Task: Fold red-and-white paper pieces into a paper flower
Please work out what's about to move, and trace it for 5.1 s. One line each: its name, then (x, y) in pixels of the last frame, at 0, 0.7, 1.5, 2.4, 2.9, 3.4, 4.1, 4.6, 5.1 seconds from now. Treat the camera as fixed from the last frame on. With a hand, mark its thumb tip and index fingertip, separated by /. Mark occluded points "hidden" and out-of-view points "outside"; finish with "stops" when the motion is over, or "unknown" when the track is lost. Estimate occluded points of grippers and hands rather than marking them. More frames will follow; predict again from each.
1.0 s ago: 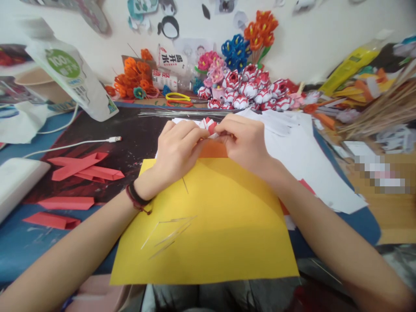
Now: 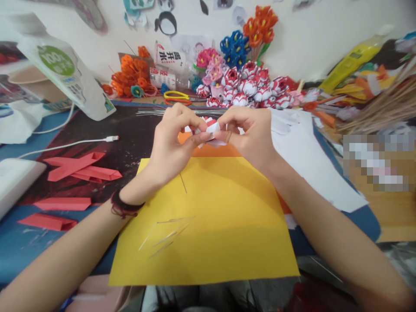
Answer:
red-and-white paper flower: (211, 130) (210, 136) (208, 121) (218, 130) (206, 111) (212, 123) (210, 136) (210, 136) (214, 128)
left hand: (218, 134)/(206, 135) (212, 131)/(206, 136) (203, 118)/(193, 128) (219, 135)/(204, 136) (196, 112)/(193, 114) (216, 131)/(209, 134) (213, 129)/(201, 134) (214, 131)/(199, 133) (213, 134)/(209, 123)
right hand: (212, 133)/(220, 134) (209, 135)/(215, 140) (223, 101)/(210, 111) unknown

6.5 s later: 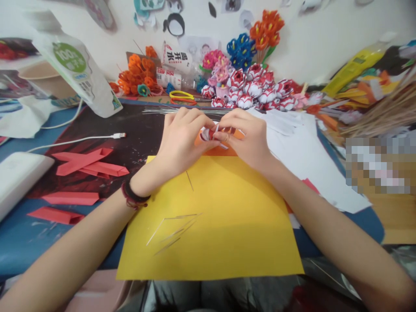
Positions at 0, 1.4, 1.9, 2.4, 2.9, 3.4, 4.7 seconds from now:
left hand: (219, 138)/(213, 130) (212, 137)/(213, 138) (211, 141)/(207, 151) (209, 136)/(210, 140) (211, 138)/(208, 143) (212, 141)/(206, 152) (213, 135)/(209, 136)
right hand: (214, 135)/(214, 134) (221, 129)/(216, 136) (220, 139)/(220, 152) (218, 139)/(213, 140) (223, 139)/(221, 145) (223, 144)/(222, 152) (221, 131)/(224, 139)

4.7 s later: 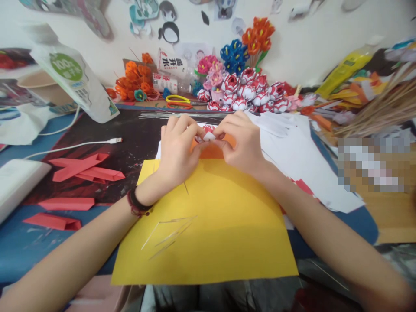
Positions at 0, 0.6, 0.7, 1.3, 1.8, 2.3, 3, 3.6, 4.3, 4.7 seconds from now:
red-and-white paper flower: (207, 133) (207, 132) (206, 131) (208, 132) (211, 131) (213, 135) (214, 146) (213, 154) (213, 140) (217, 141)
left hand: (207, 139)/(202, 140) (208, 140)/(204, 140) (209, 139)/(204, 139) (209, 137)/(203, 141) (206, 125)/(201, 131) (207, 132)/(199, 135) (208, 137)/(203, 138) (216, 140)/(203, 145) (222, 143)/(214, 133) (217, 139)/(214, 136)
right hand: (213, 135)/(216, 143) (215, 135)/(215, 142) (214, 135)/(215, 141) (209, 136)/(214, 141) (227, 108)/(200, 126) (220, 131)/(201, 130) (216, 138)/(204, 148) (212, 153)/(198, 152) (215, 129)/(209, 143) (215, 122)/(211, 148)

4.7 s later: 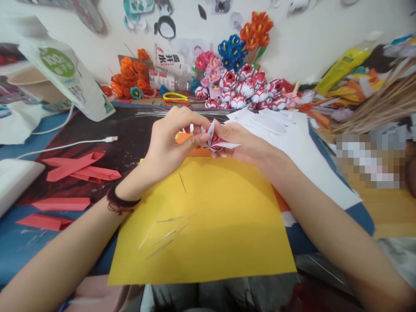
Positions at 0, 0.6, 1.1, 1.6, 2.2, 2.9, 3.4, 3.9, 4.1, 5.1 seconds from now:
red-and-white paper flower: (214, 139) (206, 133) (205, 132) (203, 131) (204, 132) (204, 132) (207, 133) (204, 130) (201, 133) (206, 134)
left hand: (214, 136)/(211, 133) (203, 128)/(200, 134) (202, 129)/(199, 137) (204, 139)/(205, 143) (197, 148)/(197, 156) (199, 143)/(204, 144) (200, 139)/(203, 140) (200, 130)/(198, 135) (201, 131)/(199, 134) (199, 139)/(199, 141)
right hand: (212, 119)/(208, 146) (202, 140)/(199, 121) (205, 133)/(205, 132) (211, 134)/(208, 138) (211, 144)/(214, 154) (217, 141)/(212, 145) (215, 138)/(210, 142) (205, 136)/(206, 137) (206, 135)/(207, 137) (211, 139)/(212, 140)

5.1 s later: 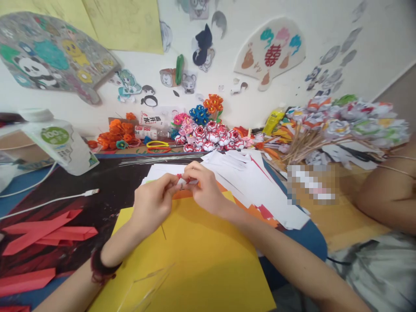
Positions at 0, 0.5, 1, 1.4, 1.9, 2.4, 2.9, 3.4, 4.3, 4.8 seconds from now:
red-and-white paper flower: (182, 181) (187, 178) (190, 184) (189, 193) (187, 195) (192, 194) (191, 196) (195, 190) (199, 193) (195, 195)
left hand: (177, 186)/(178, 187) (178, 180)/(175, 181) (178, 179)/(176, 180) (183, 183)/(178, 189) (186, 184)/(176, 191) (188, 189)/(181, 191) (189, 190)/(179, 192) (189, 192)/(186, 191) (190, 195)/(193, 197) (183, 193)/(187, 197)
right hand: (187, 185)/(186, 187) (196, 154)/(183, 159) (181, 176)/(181, 186) (185, 181)/(184, 198) (186, 183)/(184, 202) (185, 171)/(182, 198) (179, 178)/(179, 198) (184, 178)/(189, 192) (184, 186)/(191, 192) (182, 188)/(191, 195)

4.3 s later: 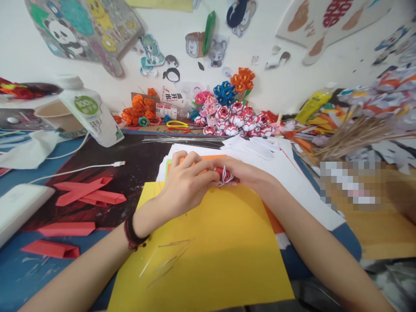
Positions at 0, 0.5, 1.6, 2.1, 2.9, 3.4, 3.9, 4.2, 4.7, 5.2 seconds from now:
red-and-white paper flower: (223, 176) (219, 178) (220, 180) (218, 181) (215, 171) (217, 175) (211, 163) (201, 155) (202, 159) (204, 163)
left hand: (214, 177)/(217, 179) (206, 174)/(210, 178) (214, 179)/(209, 181) (207, 169)/(204, 176) (217, 174)/(217, 167) (215, 175)/(215, 174) (202, 163)/(204, 165) (196, 159)/(196, 164) (202, 167)/(199, 174) (204, 176)/(202, 183)
right hand: (207, 167)/(213, 175) (205, 168)/(214, 177) (206, 159)/(205, 179) (208, 158)/(205, 184) (209, 149)/(210, 175) (209, 149)/(209, 180) (211, 148)/(203, 151) (202, 166)/(207, 155) (214, 166)/(212, 173) (216, 175)/(216, 181)

